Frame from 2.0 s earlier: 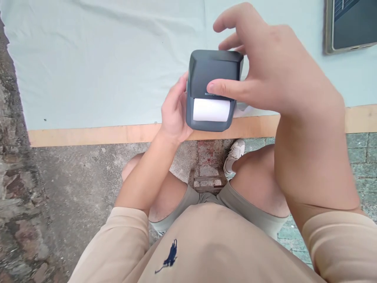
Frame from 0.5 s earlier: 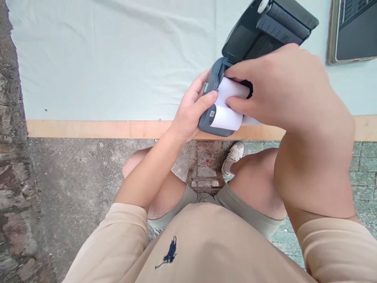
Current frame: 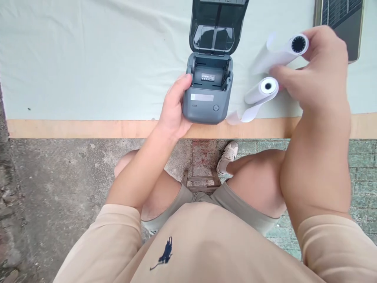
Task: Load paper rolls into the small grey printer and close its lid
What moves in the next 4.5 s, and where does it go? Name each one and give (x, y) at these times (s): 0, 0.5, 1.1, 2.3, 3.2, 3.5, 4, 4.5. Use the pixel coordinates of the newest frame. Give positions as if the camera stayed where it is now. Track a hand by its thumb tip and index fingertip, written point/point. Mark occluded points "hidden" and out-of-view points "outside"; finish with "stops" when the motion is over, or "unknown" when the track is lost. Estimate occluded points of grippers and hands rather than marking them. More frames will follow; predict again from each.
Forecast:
paper roll with narrow core: (262, 90) (261, 95) (219, 70) (216, 81) (206, 107) (211, 76) (235, 75) (260, 97)
left hand: (190, 70)/(208, 72) (195, 69)/(209, 72) (196, 72)/(210, 74) (198, 81)/(209, 71) (188, 78)/(200, 81) (185, 68)/(205, 73) (197, 80)/(209, 76) (183, 66)/(207, 77)
right hand: (280, 75)/(290, 50) (249, 109)/(251, 94) (213, 82)/(210, 65) (268, 1)/outside (217, 105)/(211, 52) (241, 48)/(234, 61) (244, 91)/(238, 85) (303, 70)/(312, 47)

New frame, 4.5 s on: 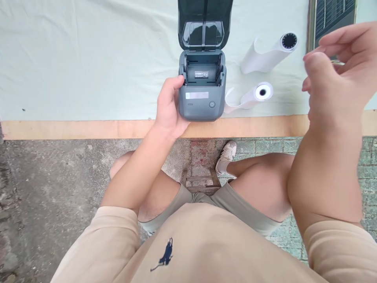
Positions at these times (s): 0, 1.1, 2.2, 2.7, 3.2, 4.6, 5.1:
small grey label printer: (202, 85) (208, 88) (203, 80) (206, 93) (205, 84) (209, 91) (208, 89)
paper roll with wide black core: (277, 49) (211, 76) (202, 94) (217, 90) (301, 22) (252, 68) (252, 68)
paper roll with narrow core: (257, 94) (257, 94) (257, 94) (257, 94) (257, 94) (214, 82) (206, 108)
left hand: (177, 63)/(202, 75) (197, 92)/(200, 71) (177, 71)/(193, 73) (198, 87)/(204, 70) (184, 68)/(204, 71) (196, 86)/(206, 76) (183, 70)/(201, 76)

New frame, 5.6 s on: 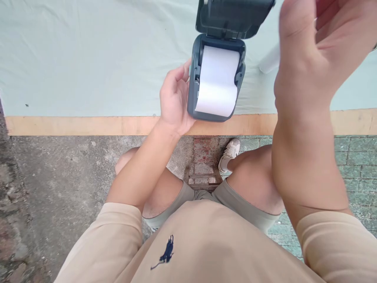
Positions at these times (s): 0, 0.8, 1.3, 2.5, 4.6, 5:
small grey label printer: (217, 77) (215, 82) (211, 72) (217, 80) (202, 65) (205, 56)
paper roll with wide black core: (270, 61) (270, 61) (270, 61) (220, 69) hidden (301, 63)
paper roll with narrow core: (220, 66) (285, 47) (265, 92) stops
left hand: (189, 63)/(209, 61) (200, 67)/(210, 66) (202, 65)/(215, 62) (205, 78)/(213, 66) (185, 53)/(207, 47) (156, 30)/(230, 30)
right hand: (289, 0)/outside (265, 75)/(261, 56) (301, 70)/(319, 36) (243, 9)/outside unknown

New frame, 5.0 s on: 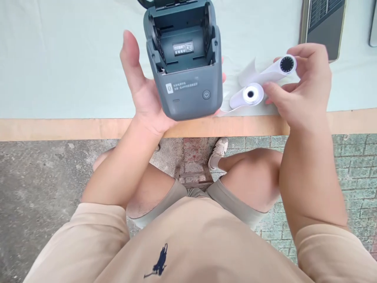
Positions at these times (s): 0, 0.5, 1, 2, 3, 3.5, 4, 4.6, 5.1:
small grey label printer: (185, 61) (187, 81) (198, 86) (191, 93) (195, 83) (192, 89) (186, 81) (199, 90) (199, 94)
paper roll with narrow core: (247, 96) (245, 96) (229, 122) (205, 76) (198, 102) (193, 112) (198, 99) (205, 79) (211, 87)
left hand: (131, 30)/(207, 39) (152, 47)/(207, 57) (168, 60)/(189, 66) (171, 65)/(189, 63) (162, 63)/(191, 67) (156, 69)/(182, 72) unknown
right hand: (266, 90)/(285, 62) (239, 111)/(246, 90) (229, 136)/(217, 124) (203, 93)/(205, 87) outside (188, 89)/(186, 33) (198, 80)/(188, 37) (216, 84)/(206, 75) (215, 93)/(222, 91)

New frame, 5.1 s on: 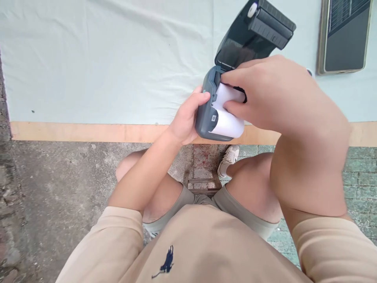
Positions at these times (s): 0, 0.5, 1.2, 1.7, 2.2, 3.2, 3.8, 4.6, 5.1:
small grey label printer: (217, 104) (214, 98) (218, 94) (218, 99) (219, 99) (219, 96) (215, 92) (217, 97) (220, 96)
paper roll with wide black core: (294, 82) (294, 82) (354, 59) (227, 87) (223, 90) (214, 115) (215, 85) (260, 83) (293, 82)
paper roll with narrow core: (229, 97) (282, 112) (271, 117) stops
left hand: (208, 92)/(217, 90) (192, 82)/(215, 84) (195, 80)/(215, 78) (199, 88)/(205, 97) (182, 80)/(197, 91) (196, 84)/(211, 88) (189, 81)/(210, 83) (198, 83)/(220, 83) (199, 80)/(223, 79)
right hand: (233, 103)/(239, 101) (278, 122)/(280, 103) (314, 84)/(342, 30) (221, 101)/(219, 78) outside (229, 108)/(221, 67) (242, 83)/(242, 38) unknown

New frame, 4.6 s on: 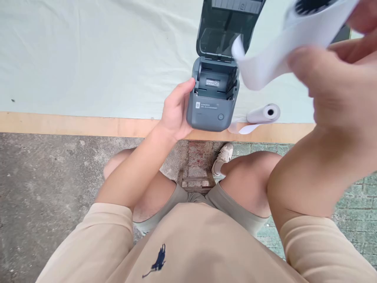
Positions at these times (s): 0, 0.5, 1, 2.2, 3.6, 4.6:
paper roll with wide black core: (254, 80) (284, 80) stops
paper roll with narrow core: (264, 114) (264, 114) (272, 124) (226, 77) (220, 83) (213, 110)
left hand: (195, 78)/(216, 78) (196, 75)/(219, 75) (198, 75)/(222, 69) (193, 75)/(213, 89) (209, 96)/(214, 81) (189, 80)/(204, 80)

